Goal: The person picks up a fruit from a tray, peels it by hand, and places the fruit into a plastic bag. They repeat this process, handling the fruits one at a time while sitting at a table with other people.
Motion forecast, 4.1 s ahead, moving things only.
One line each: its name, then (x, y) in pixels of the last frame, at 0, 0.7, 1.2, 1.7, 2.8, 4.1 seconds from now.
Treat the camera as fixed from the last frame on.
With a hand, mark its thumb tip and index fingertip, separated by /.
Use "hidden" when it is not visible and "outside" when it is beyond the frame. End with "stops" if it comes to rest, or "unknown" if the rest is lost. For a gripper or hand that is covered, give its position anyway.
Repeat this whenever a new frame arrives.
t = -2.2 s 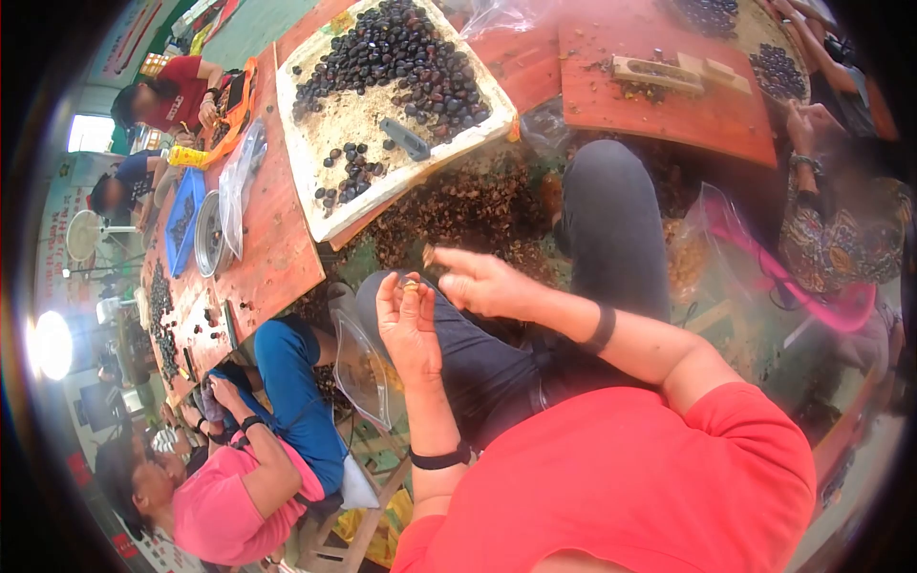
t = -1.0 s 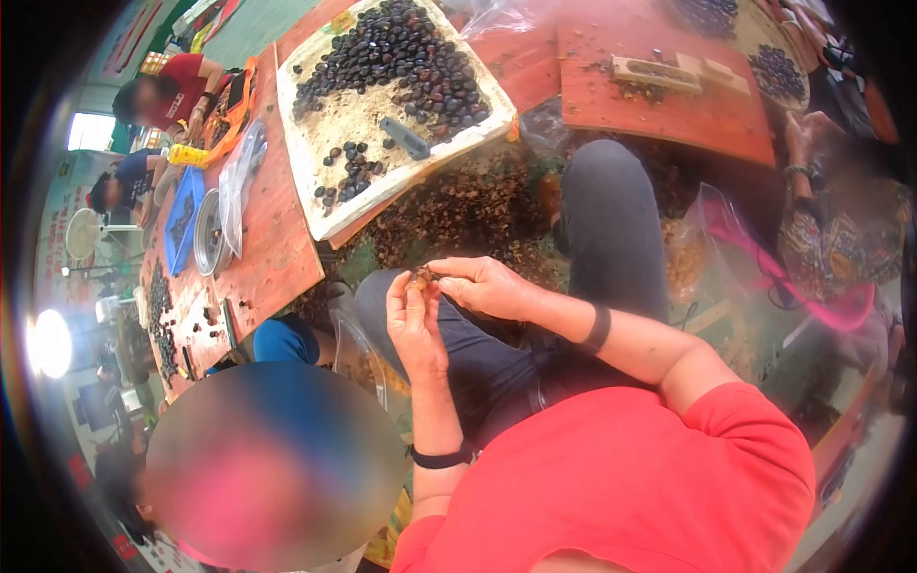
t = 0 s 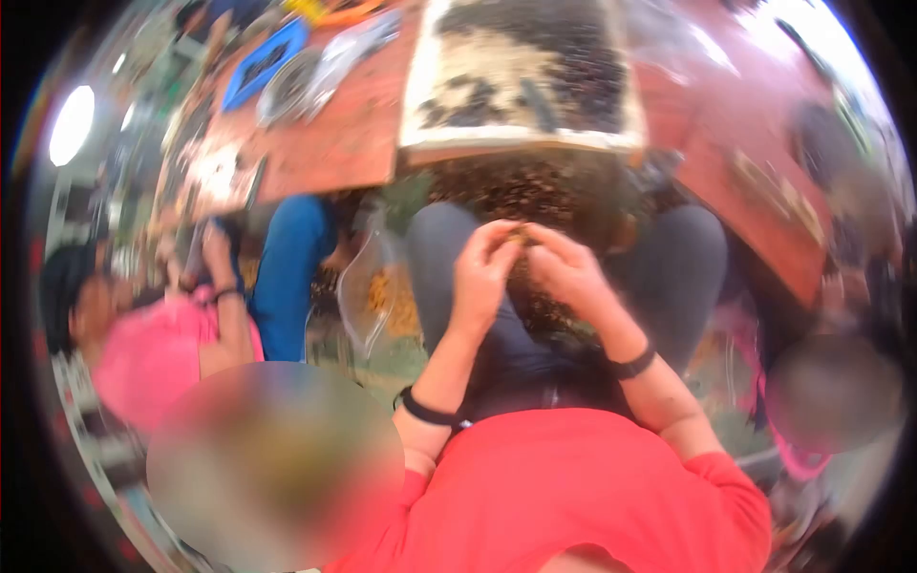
small partly peeled fruit: (517, 233) (505, 250) (479, 262) (504, 239) (512, 226) hidden
left hand: (514, 242)/(513, 226) (494, 253)/(498, 241) (476, 271)/(474, 248) (503, 245)/(495, 230) (514, 237)/(500, 225) (410, 136)/(410, 126)
right hand: (537, 253)/(524, 232) (519, 265)/(518, 234) (490, 277)/(485, 241) (519, 255)/(509, 224) (536, 251)/(526, 217) (551, 262)/(549, 262)

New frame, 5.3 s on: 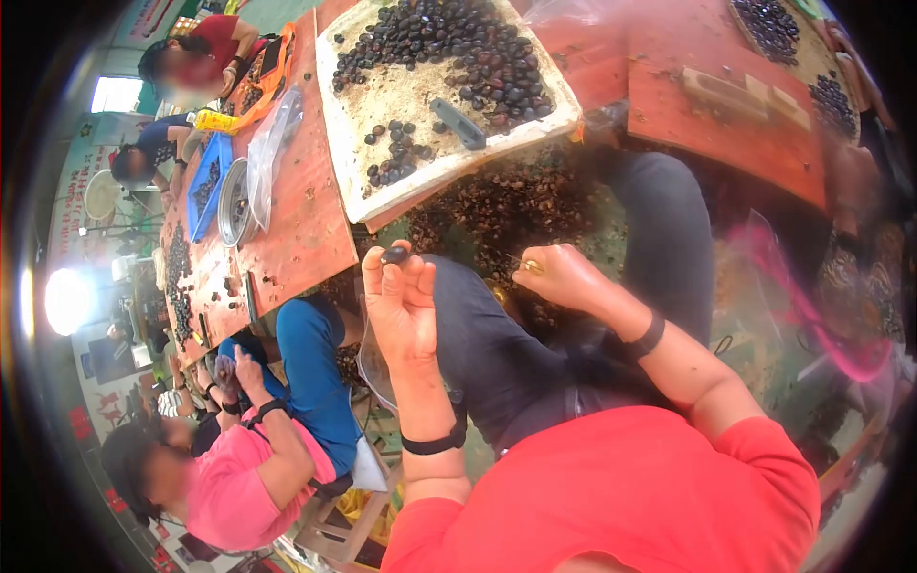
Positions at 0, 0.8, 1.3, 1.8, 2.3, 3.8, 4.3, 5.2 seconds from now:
small peeling knife: (530, 266) (518, 273) (517, 252) (502, 276) (496, 278) stops
small dark round fruit: hidden (368, 184) (402, 212) (473, 267) (477, 273) stops
left hand: (388, 270)/(376, 250) (374, 187)/(367, 177) (411, 221)/(394, 204) (477, 279)/(465, 249) (483, 283)/(471, 255) (481, 287)/(473, 267) stops
right hand: (520, 276)/(531, 273) (521, 280)/(517, 278) (504, 262)/(494, 241) (506, 292)/(488, 253) (507, 289)/(494, 261) (513, 293)/(495, 264) stops

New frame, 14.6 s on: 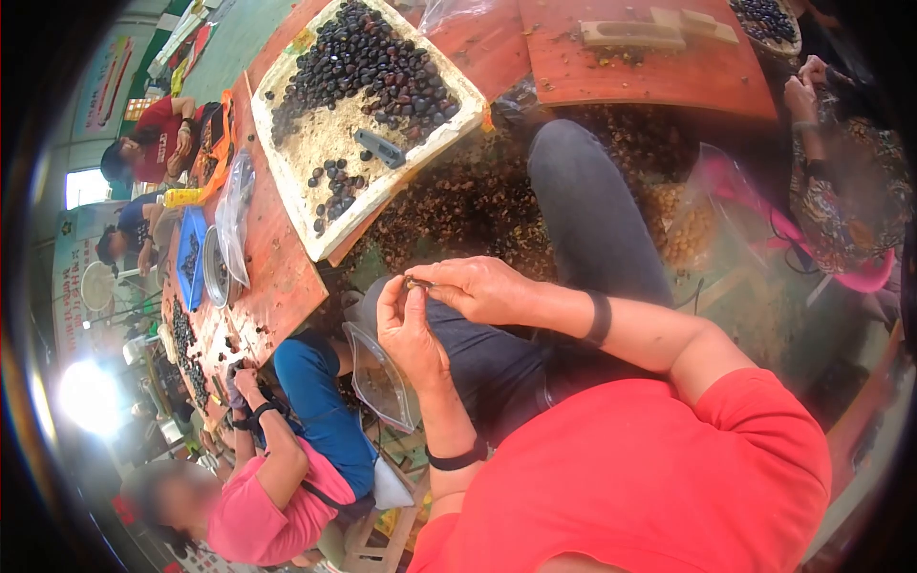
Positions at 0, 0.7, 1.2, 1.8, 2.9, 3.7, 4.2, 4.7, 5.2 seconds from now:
small peeling knife: (421, 282) (424, 286) (419, 284) (421, 280) (425, 283) (415, 273) (392, 299) (391, 294) (400, 292)
small dark round fruit: (411, 282) (403, 283) (404, 283) (402, 278) (400, 279) (400, 281) (389, 294) stops
left hand: (416, 291)/(400, 277) (405, 293)/(390, 284) (407, 289)/(393, 282) (408, 292)/(392, 284) (404, 290)/(390, 275) (399, 292)/(385, 277) (388, 302)/(368, 286) (396, 296)/(380, 284) (400, 296)/(381, 285)
right hand: (436, 292)/(417, 270) (434, 298)/(410, 273) (434, 296)/(410, 273) (431, 293)/(406, 266) (429, 298)/(410, 264) (424, 283)/(405, 259) (408, 310)/(386, 280) (406, 300)/(387, 278) (415, 304)/(393, 276)

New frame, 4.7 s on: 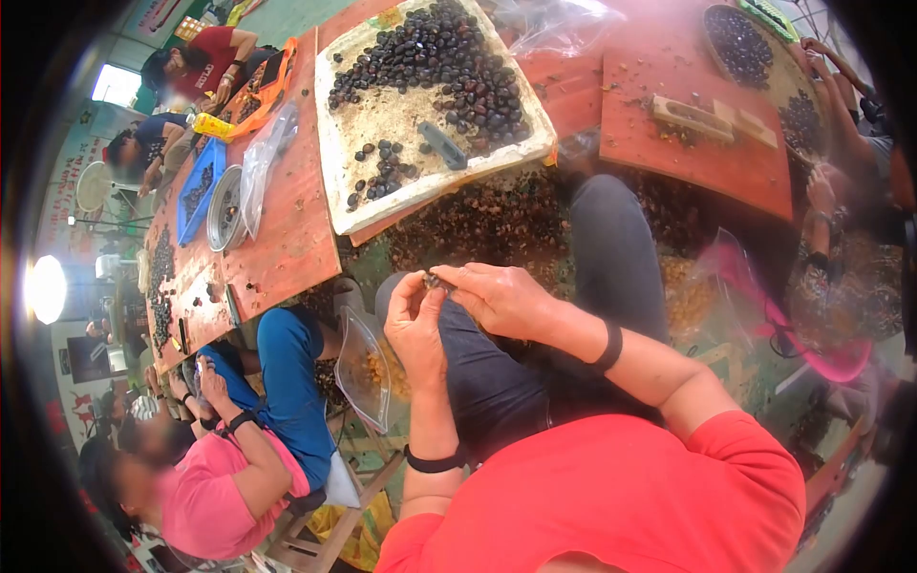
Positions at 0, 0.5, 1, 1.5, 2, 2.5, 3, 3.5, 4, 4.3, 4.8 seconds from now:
small peeling knife: (443, 285) (452, 286) (453, 283) (449, 285) (451, 278) (454, 275) (453, 284) (452, 283) (454, 272) (459, 287) (463, 281)

